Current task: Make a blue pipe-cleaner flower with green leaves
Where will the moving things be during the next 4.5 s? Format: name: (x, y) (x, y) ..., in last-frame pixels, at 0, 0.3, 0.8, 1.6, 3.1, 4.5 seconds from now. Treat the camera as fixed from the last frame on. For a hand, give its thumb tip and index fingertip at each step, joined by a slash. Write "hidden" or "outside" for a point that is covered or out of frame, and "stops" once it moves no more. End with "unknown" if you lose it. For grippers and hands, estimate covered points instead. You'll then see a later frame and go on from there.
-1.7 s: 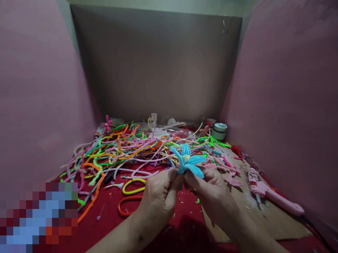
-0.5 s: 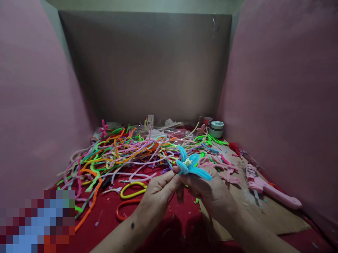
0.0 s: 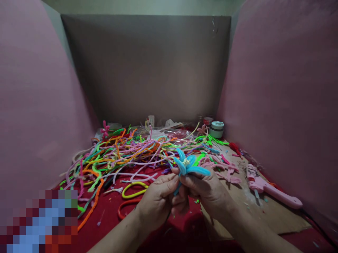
blue pipe-cleaner flower: (186, 165) (189, 162) (187, 164) (186, 163) (183, 163) (168, 153)
blue pipe-cleaner petal: hidden hidden hidden hidden (203, 173) (190, 162)
left hand: (180, 178)/(180, 199) (186, 178)/(191, 177) (185, 178)/(187, 190) (182, 176)/(182, 184) (183, 174)/(188, 184) (172, 164)/(173, 171)
right hand: (180, 176)/(177, 182) (182, 171)/(180, 175) (182, 175)/(176, 177) (182, 175)/(183, 183) (208, 164)/(206, 168) (264, 210)/(259, 217)

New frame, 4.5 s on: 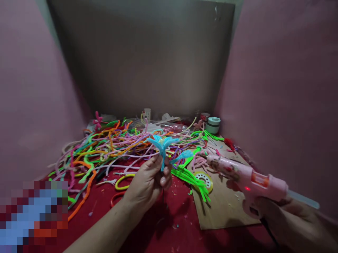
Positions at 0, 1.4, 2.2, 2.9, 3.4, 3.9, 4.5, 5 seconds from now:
blue pipe-cleaner flower: (163, 145) (141, 135) (142, 135) (142, 134) (142, 134) (137, 134) (141, 135) (152, 140)
blue pipe-cleaner petal: (184, 155) (158, 143) (159, 143) (160, 143) (160, 143) (158, 140) (164, 141) (175, 148)
pink hot glue gun: (254, 184) (191, 153) (191, 154) (192, 155) (193, 155) (194, 161) (245, 170) (246, 174)
left hand: (166, 157)/(167, 164) (146, 146)/(145, 149) (147, 146)/(146, 151) (146, 145)/(147, 150) (146, 145)/(147, 151) (143, 146)/(143, 148) (147, 150)/(147, 150) (157, 154)/(156, 156)
right hand: (253, 202)/(247, 208) (197, 165)/(193, 168) (197, 165)/(192, 169) (197, 167)/(193, 170) (198, 170)/(193, 169) (200, 177)/(199, 175) (249, 176)/(245, 161) (238, 174)/(230, 167)

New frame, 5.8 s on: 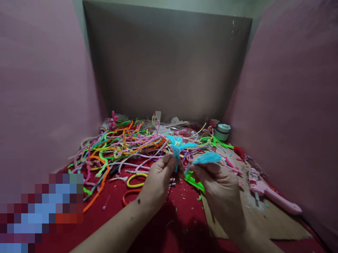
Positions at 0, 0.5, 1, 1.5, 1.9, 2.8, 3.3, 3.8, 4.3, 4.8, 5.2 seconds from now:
blue pipe-cleaner flower: (177, 146) (182, 150) (184, 150) (188, 154) (191, 155) (188, 162) (191, 181) (192, 156) (188, 152) stops
blue pipe-cleaner petal: (206, 159) (196, 157) (196, 157) (199, 164) (202, 170) hidden hidden hidden hidden hidden hidden
left hand: (179, 158)/(183, 167) (181, 160)/(183, 171) (182, 161)/(183, 174) (184, 165)/(183, 179) (185, 167)/(190, 174) (162, 150)/(163, 147) (209, 165)/(201, 174) (189, 147)/(191, 145) (191, 167)/(195, 166) (177, 157)/(190, 152) (176, 155)/(185, 154)
right hand: (191, 166)/(189, 164) (183, 164)/(179, 158) (183, 164)/(182, 161) (182, 166)/(182, 169) (188, 164)/(184, 161) (187, 172)/(182, 184) (195, 185)/(190, 205) (191, 166)/(188, 176) (189, 166)/(182, 167) (190, 161)/(187, 152) (188, 160)/(187, 162)

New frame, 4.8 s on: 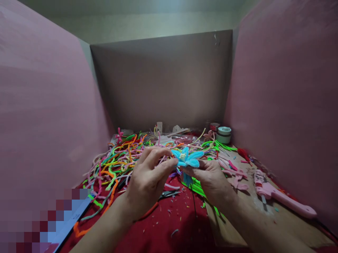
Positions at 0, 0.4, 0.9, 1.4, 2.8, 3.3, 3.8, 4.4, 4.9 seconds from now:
blue pipe-cleaner flower: (184, 158) (183, 159) (182, 156) (182, 163) (162, 152) (164, 154) (167, 155) (165, 154) (167, 156)
green pipe-cleaner leaves: (199, 190) (199, 190) (199, 190) (199, 190) (199, 159) (187, 161) stops
yellowish tape roll: hidden hidden hidden hidden (215, 193) (212, 192) (210, 179) (195, 170) (190, 180)
left hand: (171, 166)/(181, 161) (171, 165)/(178, 162) (179, 167)/(181, 164) (180, 171)/(182, 178) (164, 159)/(164, 164) (166, 161)/(164, 167) (167, 162)/(167, 167) (167, 162)/(165, 167) (168, 163)/(167, 169)
right hand: (183, 169)/(180, 161) (181, 169)/(181, 170) (180, 165)/(179, 162) (178, 174)/(177, 179) (206, 169)/(207, 172) (215, 204)/(206, 187) (215, 180)/(207, 165) (208, 166)/(193, 157) (198, 190)/(189, 168)

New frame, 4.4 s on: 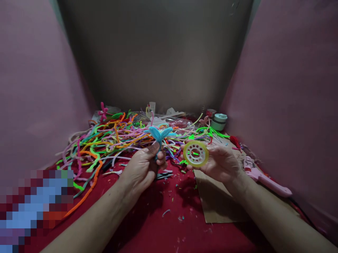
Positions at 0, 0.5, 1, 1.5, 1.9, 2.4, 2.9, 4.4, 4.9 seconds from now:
blue pipe-cleaner flower: (160, 136) (162, 138) (167, 142) (168, 148) (171, 150) (169, 148) stops
yellowish tape roll: (196, 154) (190, 165) (188, 168) (183, 173) (175, 173) (175, 171) (176, 172) (173, 174) (184, 191)
left hand: (161, 144)/(159, 150) (163, 145)/(162, 152) (169, 148)/(169, 156) (175, 154)/(176, 157) (178, 158)/(177, 159) (177, 154)/(175, 157) (178, 155)/(180, 159) (175, 155)/(173, 154) (175, 155)/(176, 161)
right hand: (208, 151)/(192, 141) (195, 175)/(187, 152) (193, 181)/(185, 152) (188, 187)/(183, 158) (186, 186)/(182, 163) (180, 180)/(181, 166) (186, 166)/(186, 168) (180, 182)/(177, 160) (184, 167)/(180, 174)

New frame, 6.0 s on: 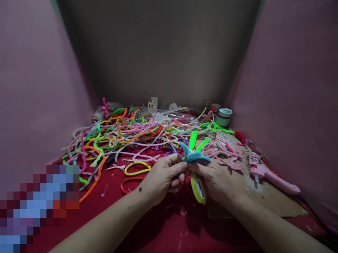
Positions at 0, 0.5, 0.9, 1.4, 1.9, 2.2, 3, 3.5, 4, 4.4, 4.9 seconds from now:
blue pipe-cleaner flower: (190, 156) (190, 155) (193, 158) (194, 154) (192, 153) (189, 151) (190, 150) (189, 149) (172, 136) (177, 140) (182, 144)
yellowish tape roll: (198, 188) (200, 188) (202, 191) (201, 188) (197, 186) (200, 190) (203, 183) (200, 181) (184, 166) (183, 168) (187, 174)
left hand: (189, 164)/(185, 169) (185, 159)/(183, 170) (189, 162)/(188, 176) (188, 173)/(190, 159) (183, 169)/(188, 167) (182, 168)/(189, 162) (188, 162)/(187, 171) (183, 164)/(186, 167) (169, 149)/(171, 160) (174, 154)/(174, 165) (178, 159)/(181, 167)
right hand: (187, 163)/(186, 167) (188, 162)/(183, 163) (189, 167)/(189, 166) (190, 162)/(190, 155) (190, 162)/(187, 163) (186, 170)/(183, 161) (191, 162)/(189, 158) (190, 159)/(190, 153) (172, 148)/(173, 155) (174, 149)/(174, 146) (177, 154)/(176, 155)

